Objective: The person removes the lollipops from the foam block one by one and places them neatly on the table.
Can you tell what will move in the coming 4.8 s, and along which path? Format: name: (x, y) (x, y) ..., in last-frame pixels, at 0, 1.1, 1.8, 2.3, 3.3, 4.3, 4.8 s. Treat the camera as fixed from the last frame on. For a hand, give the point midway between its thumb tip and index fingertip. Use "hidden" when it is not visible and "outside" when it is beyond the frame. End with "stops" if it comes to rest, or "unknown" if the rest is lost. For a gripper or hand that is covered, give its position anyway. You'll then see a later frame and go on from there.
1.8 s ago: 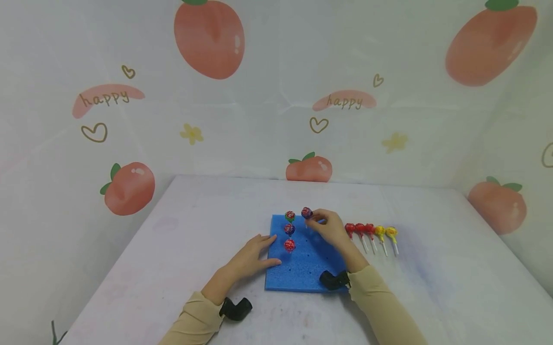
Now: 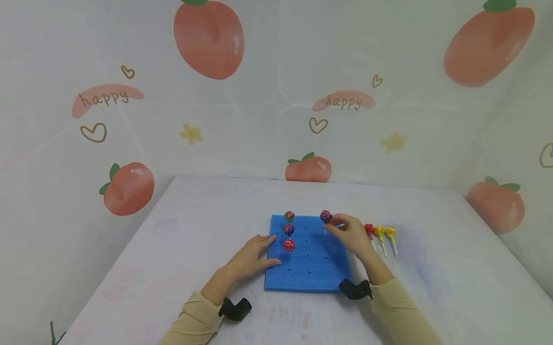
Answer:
purple lollipop: (326, 216) (347, 215) (359, 216) (368, 216) (387, 216) (397, 219) (400, 221)
right hand: (324, 226) (345, 226) (358, 227) (366, 226) (384, 226) (394, 229) (398, 231)

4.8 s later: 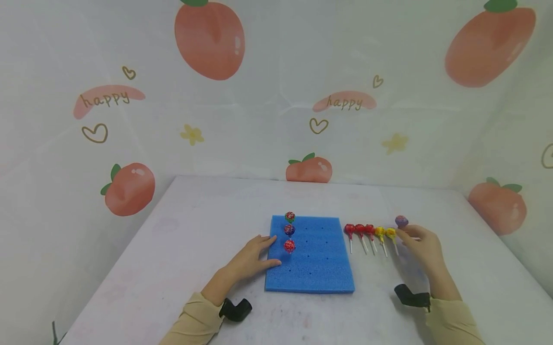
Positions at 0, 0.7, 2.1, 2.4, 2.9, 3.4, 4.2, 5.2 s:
purple lollipop: (401, 221) (406, 224) (405, 232) (404, 233) (403, 232) (402, 233) (401, 234) hidden
right hand: (399, 232) (406, 233) (407, 243) (407, 244) (407, 244) (406, 244) (406, 245) (380, 230)

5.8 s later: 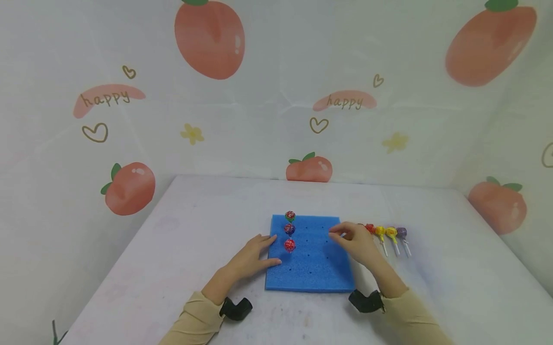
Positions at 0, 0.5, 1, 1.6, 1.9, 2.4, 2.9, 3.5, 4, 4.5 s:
pink lollipop: (289, 245) (289, 245) (289, 245) (289, 246) (290, 241) (296, 236) (305, 233) (313, 229) (322, 225) (332, 221)
right hand: (329, 235) (301, 248) (291, 249) (287, 251) (287, 248) (293, 244) (301, 242) (311, 240) (320, 235) (330, 231)

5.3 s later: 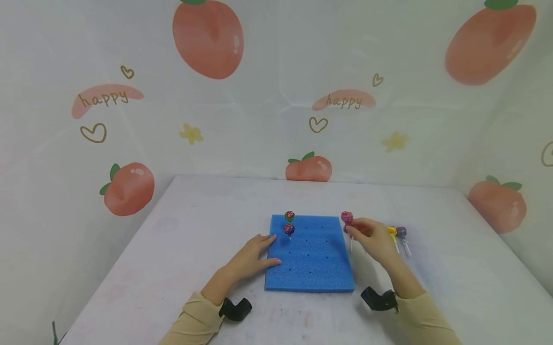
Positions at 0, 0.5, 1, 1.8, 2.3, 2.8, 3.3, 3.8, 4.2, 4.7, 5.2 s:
pink lollipop: (347, 218) (357, 217) (372, 217) (396, 218) (409, 220) (413, 226) (413, 230) (412, 233) stops
right hand: (346, 227) (358, 226) (371, 226) (396, 227) (410, 230) (417, 235) (417, 239) (417, 242) (417, 243) (415, 237) (384, 225)

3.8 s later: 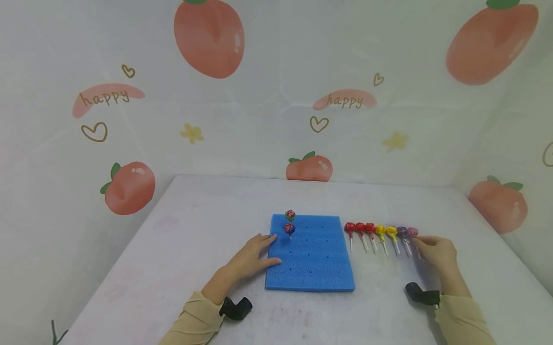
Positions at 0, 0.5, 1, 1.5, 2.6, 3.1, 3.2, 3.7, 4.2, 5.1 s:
purple lollipop: (289, 228) (289, 228) (289, 228) (289, 228) (289, 228) (289, 230) (289, 230) (292, 224) (303, 220) (330, 219)
right hand: (418, 242) (418, 243) (415, 237) (384, 225) (293, 236) (286, 237) (286, 237) (288, 231) (299, 229) (325, 226)

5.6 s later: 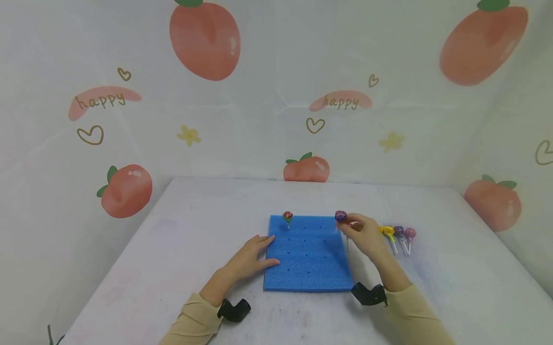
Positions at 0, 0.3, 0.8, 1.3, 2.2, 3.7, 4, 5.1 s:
purple lollipop: (340, 217) (352, 216) (368, 215) (385, 216) (419, 217) (426, 233) (424, 234) (421, 236)
right hand: (336, 224) (347, 222) (365, 223) (382, 224) (417, 226) (429, 243) stops

